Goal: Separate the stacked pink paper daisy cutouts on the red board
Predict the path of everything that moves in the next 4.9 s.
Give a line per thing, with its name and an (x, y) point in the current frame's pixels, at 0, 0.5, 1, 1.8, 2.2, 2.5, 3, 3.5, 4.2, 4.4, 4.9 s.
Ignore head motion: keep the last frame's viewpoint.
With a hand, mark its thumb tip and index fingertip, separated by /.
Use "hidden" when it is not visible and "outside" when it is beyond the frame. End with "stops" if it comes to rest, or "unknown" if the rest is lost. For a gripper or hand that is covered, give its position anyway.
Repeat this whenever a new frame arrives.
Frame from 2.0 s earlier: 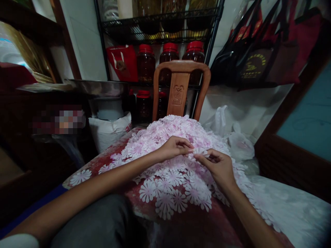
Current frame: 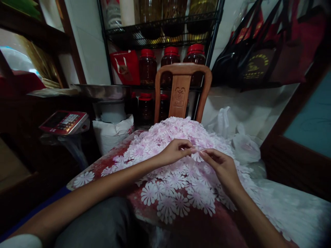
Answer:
left hand: (198, 151)/(196, 152) (197, 147)/(196, 149) (196, 146)/(196, 146) (201, 156)/(197, 151) (200, 154)/(197, 152) (200, 153)/(196, 149) (199, 151)/(198, 145) (200, 155)/(200, 141) (199, 152)/(199, 137) stops
right hand: (201, 155)/(201, 153) (206, 154)/(203, 153) (203, 155)/(203, 152) (205, 153)/(204, 151) (207, 152)/(205, 151) (209, 151)/(206, 155) (207, 152)/(205, 154) (205, 153)/(204, 152) (200, 157)/(201, 157) (197, 161)/(196, 153) (203, 160)/(205, 149)

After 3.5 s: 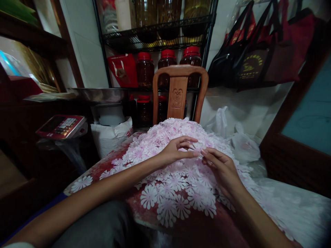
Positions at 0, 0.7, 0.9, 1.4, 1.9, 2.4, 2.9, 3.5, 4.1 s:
right hand: (203, 153)/(202, 152) (199, 157)/(199, 157) (195, 161)/(195, 153) (201, 160)/(203, 149) (199, 162)/(204, 163) (199, 158)/(201, 157) (199, 159)/(200, 157) (199, 158)/(200, 156) (201, 162)/(202, 153)

